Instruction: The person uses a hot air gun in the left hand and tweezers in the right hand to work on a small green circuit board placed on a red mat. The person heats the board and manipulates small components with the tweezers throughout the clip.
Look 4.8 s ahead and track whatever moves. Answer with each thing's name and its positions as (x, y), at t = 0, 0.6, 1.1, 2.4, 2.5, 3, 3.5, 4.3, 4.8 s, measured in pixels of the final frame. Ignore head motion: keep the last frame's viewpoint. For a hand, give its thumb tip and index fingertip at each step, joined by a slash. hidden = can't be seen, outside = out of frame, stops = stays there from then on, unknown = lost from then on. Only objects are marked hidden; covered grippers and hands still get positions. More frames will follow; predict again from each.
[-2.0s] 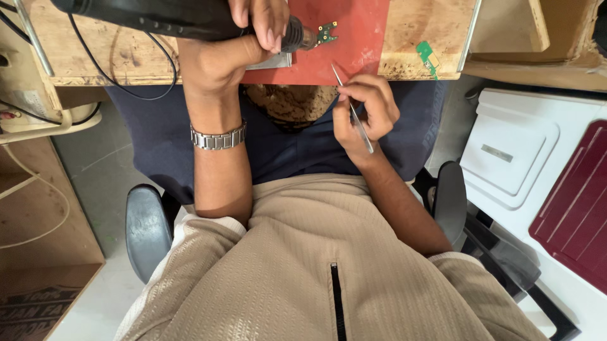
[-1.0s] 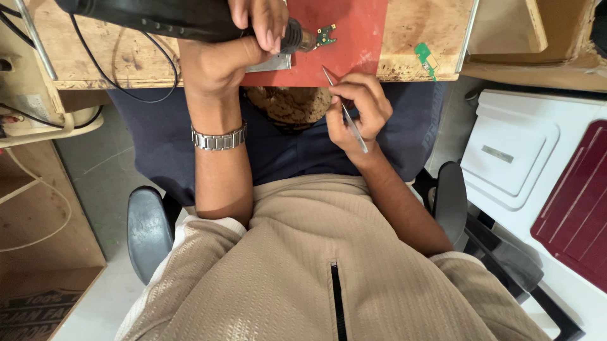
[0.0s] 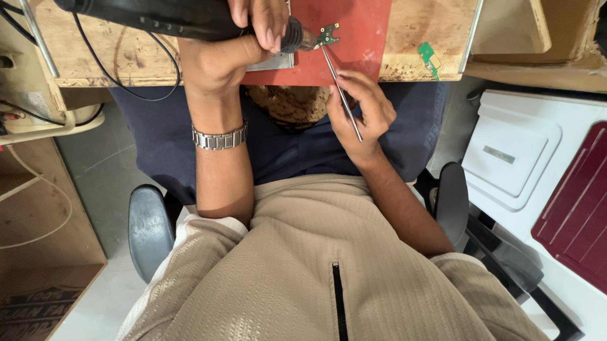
black hot air gun: (180, 15) (181, 16) (183, 15) (186, 17) (186, 18) (188, 19) stops

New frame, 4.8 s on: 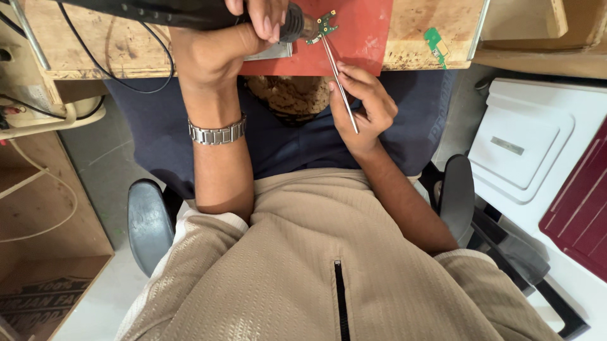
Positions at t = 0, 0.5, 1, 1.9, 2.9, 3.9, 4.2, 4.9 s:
metal tweezers: (340, 83) (340, 84) (338, 85) (338, 86) (343, 85) (341, 85) (337, 86) (365, 83)
right hand: (333, 80)/(343, 77) (332, 80)/(343, 75) (332, 79)/(342, 88) (332, 78)/(339, 85) (336, 77)/(346, 84) (334, 80)/(344, 80) (331, 79)/(339, 86) (357, 73)/(365, 68)

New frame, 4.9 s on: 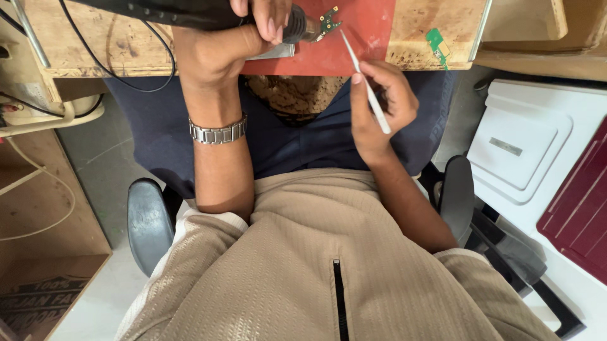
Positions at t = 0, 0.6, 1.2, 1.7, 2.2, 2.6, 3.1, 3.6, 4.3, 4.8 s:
metal tweezers: (365, 82) (376, 95) (350, 95) (345, 84) (344, 82) (343, 80) (349, 80) (354, 74) (355, 72) (359, 68)
left hand: (268, 38)/(240, 9) (268, 37)/(237, 10) (265, 38)/(236, 9) (264, 37)/(240, 14) (267, 36)/(241, 12) (266, 35)/(240, 13) (264, 37)/(238, 11) (265, 37)/(241, 13) (269, 34)/(260, 25) (265, 35)/(258, 24)
right hand: (357, 72)/(365, 68) (361, 66)/(356, 78) (338, 76)/(344, 69) (334, 74)/(344, 63) (332, 73)/(343, 63) (331, 71)/(342, 59) (335, 72)/(345, 59) (339, 68)/(346, 51) (339, 61)/(344, 55) (346, 60)/(352, 49)

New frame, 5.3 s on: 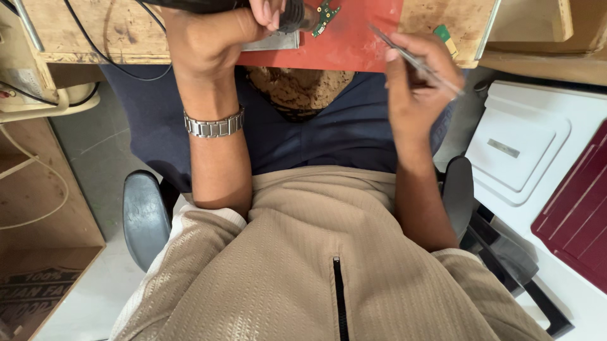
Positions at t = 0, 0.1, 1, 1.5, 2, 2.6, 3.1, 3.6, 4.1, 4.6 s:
metal tweezers: (417, 62) (437, 56) (429, 46) (440, 56) (440, 46) (436, 62) (396, 65) (374, 55) (370, 55) (348, 76)
right hand: (391, 48)/(396, 39) (406, 45)/(411, 38) (412, 48)/(413, 36) (418, 49)/(424, 43) (414, 42)/(426, 38) (414, 55)/(425, 42) (385, 55)/(383, 47) (363, 47)/(363, 36) (360, 49)/(360, 37) (334, 62)/(346, 61)

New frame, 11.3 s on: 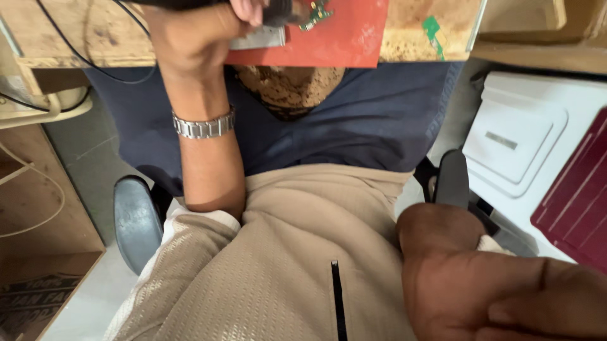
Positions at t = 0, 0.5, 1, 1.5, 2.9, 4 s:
right hand: (493, 268)/(532, 289) (498, 261)/(490, 301) (473, 297)/(501, 322) (466, 314)/(493, 324) outside/(599, 283) (344, 89)/(346, 68)

